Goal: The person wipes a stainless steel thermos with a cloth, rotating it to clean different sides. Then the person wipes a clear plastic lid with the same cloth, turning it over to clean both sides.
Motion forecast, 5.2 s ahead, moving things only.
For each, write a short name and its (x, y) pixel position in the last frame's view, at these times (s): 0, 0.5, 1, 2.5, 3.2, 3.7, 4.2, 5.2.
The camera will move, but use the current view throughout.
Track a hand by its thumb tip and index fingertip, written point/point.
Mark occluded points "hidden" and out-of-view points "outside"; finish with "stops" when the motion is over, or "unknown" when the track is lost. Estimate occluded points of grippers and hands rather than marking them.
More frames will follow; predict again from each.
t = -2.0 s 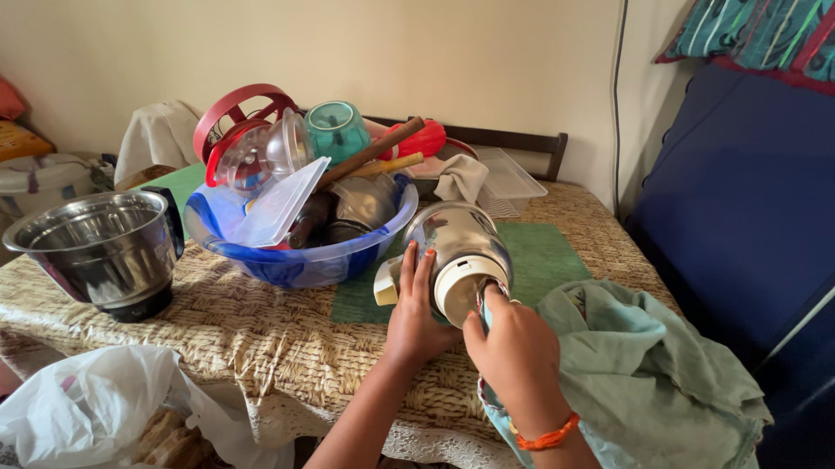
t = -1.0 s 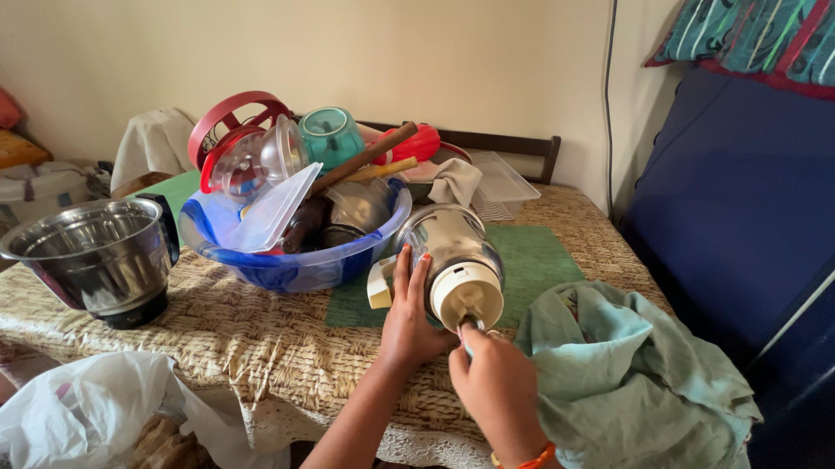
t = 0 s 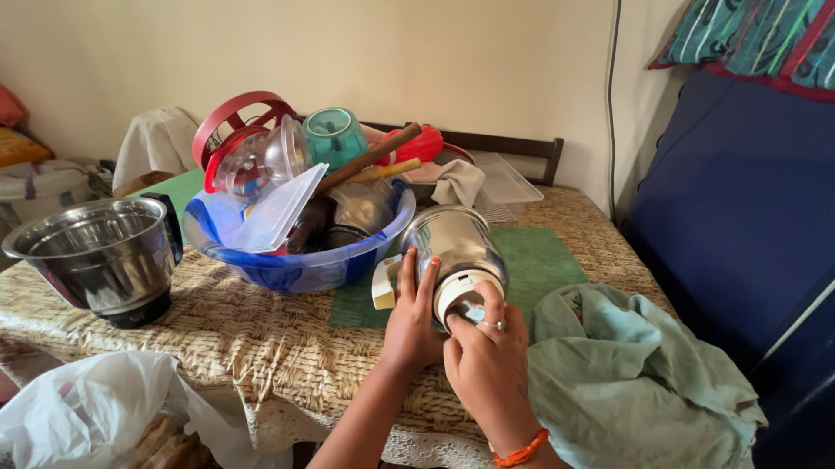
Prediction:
steel mixer jar with cream base and handle: (454, 255) (452, 263) (460, 265) (463, 268) (472, 268) (489, 276) (483, 267) (499, 258)
pale green cloth: (635, 379) (640, 378) (644, 375) (637, 382) (637, 382) (658, 387) (643, 365) (655, 378)
left hand: (460, 327)/(432, 258) (465, 336)/(434, 260) (471, 343)/(448, 268) (466, 339)/(465, 275) (471, 329)/(466, 272) (472, 336)/(444, 263) (449, 284)/(401, 242) (483, 256)/(470, 273)
right hand: (455, 339)/(450, 321) (489, 343)/(497, 317) (483, 358)/(480, 338) (527, 317)/(535, 313) (533, 320)/(530, 325) (556, 289)/(567, 302) (555, 252)/(563, 260) (565, 266)/(576, 291)

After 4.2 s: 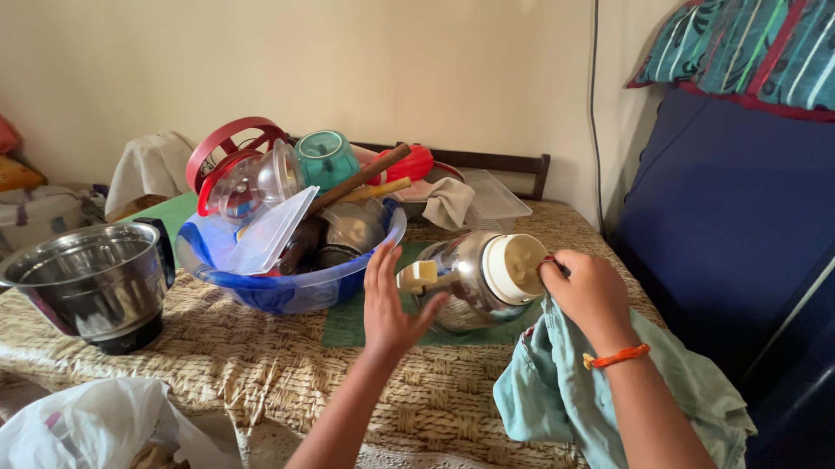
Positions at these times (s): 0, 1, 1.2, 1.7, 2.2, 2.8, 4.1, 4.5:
steel mixer jar with cream base and handle: (475, 278) (490, 268) (488, 269) (485, 265) (476, 277) (473, 272) (462, 279) (464, 275)
pale green cloth: (633, 371) (645, 383) (650, 374) (636, 380) (641, 379) (641, 371) (637, 375) (633, 367)
left hand: (441, 295)/(394, 254) (474, 267)/(462, 283) (475, 268)/(462, 283) (460, 262)/(449, 274) (438, 269)/(427, 285) (457, 281)/(444, 293) (429, 286)/(419, 300) (436, 285)/(424, 300)
right hand: (545, 262)/(553, 269) (555, 275)/(566, 299) (551, 250)/(557, 249) (524, 271)/(532, 265) (528, 289)/(531, 273) (514, 279)/(528, 258) (520, 279)/(526, 272) (524, 283)/(529, 282)

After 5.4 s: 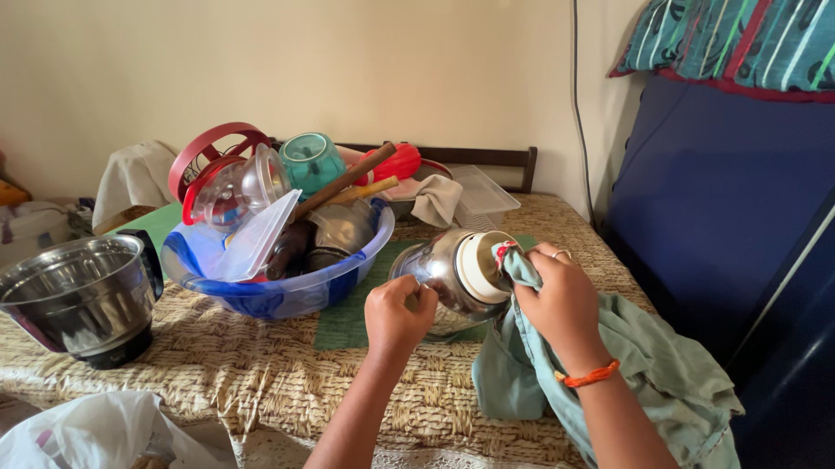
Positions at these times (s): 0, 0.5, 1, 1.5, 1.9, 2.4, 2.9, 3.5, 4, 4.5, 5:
pale green cloth: (626, 362) (631, 357) (624, 359) (623, 360) (630, 367) (629, 365) (634, 366) (641, 371) (628, 367) (611, 369) (600, 370)
left hand: (427, 286)/(414, 299) (434, 292)/(420, 304) (432, 289)/(419, 301) (430, 290)/(416, 303) (429, 289)/(417, 301) (437, 291)/(425, 304) (442, 296)/(431, 308) (452, 298)/(441, 308) (451, 297)/(439, 309) (429, 287)/(419, 299) (406, 290)/(403, 303)
right hand: (521, 274)/(525, 263) (531, 273)/(519, 263) (534, 275)/(533, 264) (519, 272)/(512, 257) (516, 277)/(510, 260) (510, 282)/(517, 258) (535, 279)/(534, 267) (532, 312)/(511, 300) (543, 270)/(532, 246) (515, 306)/(513, 294) (476, 326)/(478, 296)

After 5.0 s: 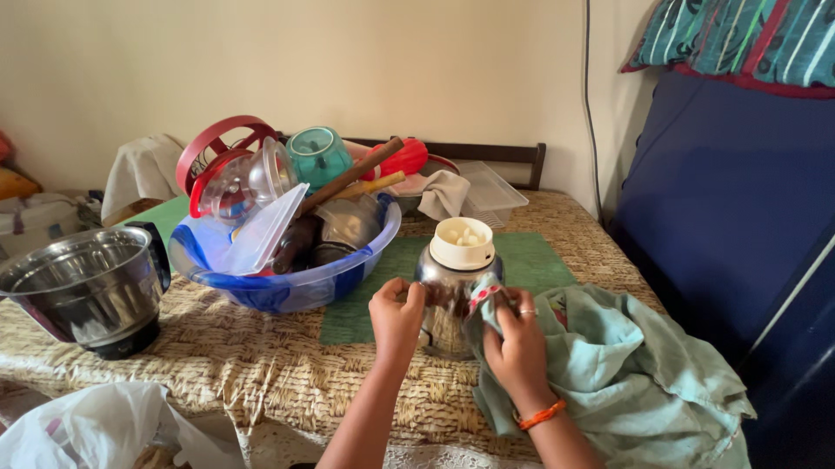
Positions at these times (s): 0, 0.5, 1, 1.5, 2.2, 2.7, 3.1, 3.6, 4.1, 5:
left hand: (417, 284)/(415, 298) (452, 323)/(450, 316) (454, 340)/(446, 323) stops
right hand: (488, 322)/(491, 292) (473, 334)/(474, 309) (483, 324)/(489, 293) (492, 320)/(502, 287) (492, 316)/(509, 282) (492, 320)/(504, 286) (499, 317)/(511, 284) (501, 320)/(509, 288) (493, 325)/(502, 292) (490, 328)/(492, 294)

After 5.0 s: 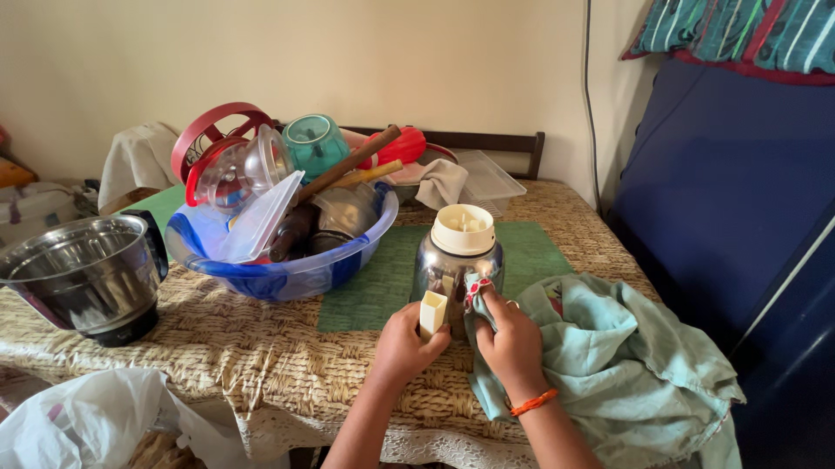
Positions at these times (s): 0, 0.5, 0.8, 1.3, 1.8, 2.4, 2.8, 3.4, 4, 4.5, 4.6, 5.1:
steel mixer jar with cream base and handle: (457, 266) (459, 266) (453, 264) (455, 263) (456, 262) (457, 262) (457, 263) (462, 262) (438, 267) (445, 267) stops
left hand: (445, 329)/(436, 318) (447, 328)/(436, 313) (445, 321)/(433, 307) (445, 328)/(426, 302) (448, 334)/(432, 316) (449, 333)/(432, 317) (450, 335)/(431, 320) (463, 360)/(458, 319) (443, 310)/(380, 273) (450, 331)/(391, 275) stops
right hand: (482, 319)/(484, 285) (499, 309)/(512, 273) (480, 323)/(479, 304) (469, 332)/(456, 305) (467, 330)/(457, 294) (468, 333)/(460, 296) (464, 331)/(457, 298) (463, 324)/(475, 295) (490, 300)/(500, 287) (475, 316)/(486, 280) (481, 310)/(491, 279) (480, 319)/(476, 296)

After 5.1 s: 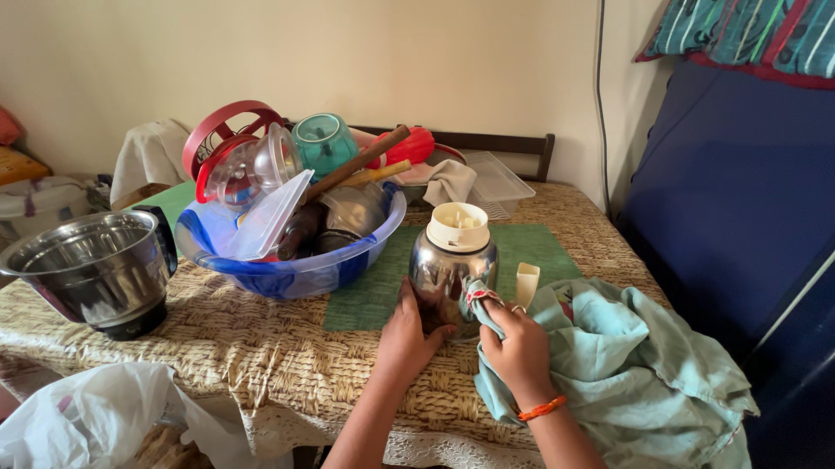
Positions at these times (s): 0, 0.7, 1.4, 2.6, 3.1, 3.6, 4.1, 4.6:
right hand: (487, 321)/(483, 298) (490, 318)/(490, 294) (475, 324)/(480, 291) (486, 313)/(503, 280) (486, 312)/(500, 280) (489, 311)/(496, 284) (494, 304)/(503, 276) (497, 305)/(496, 282)

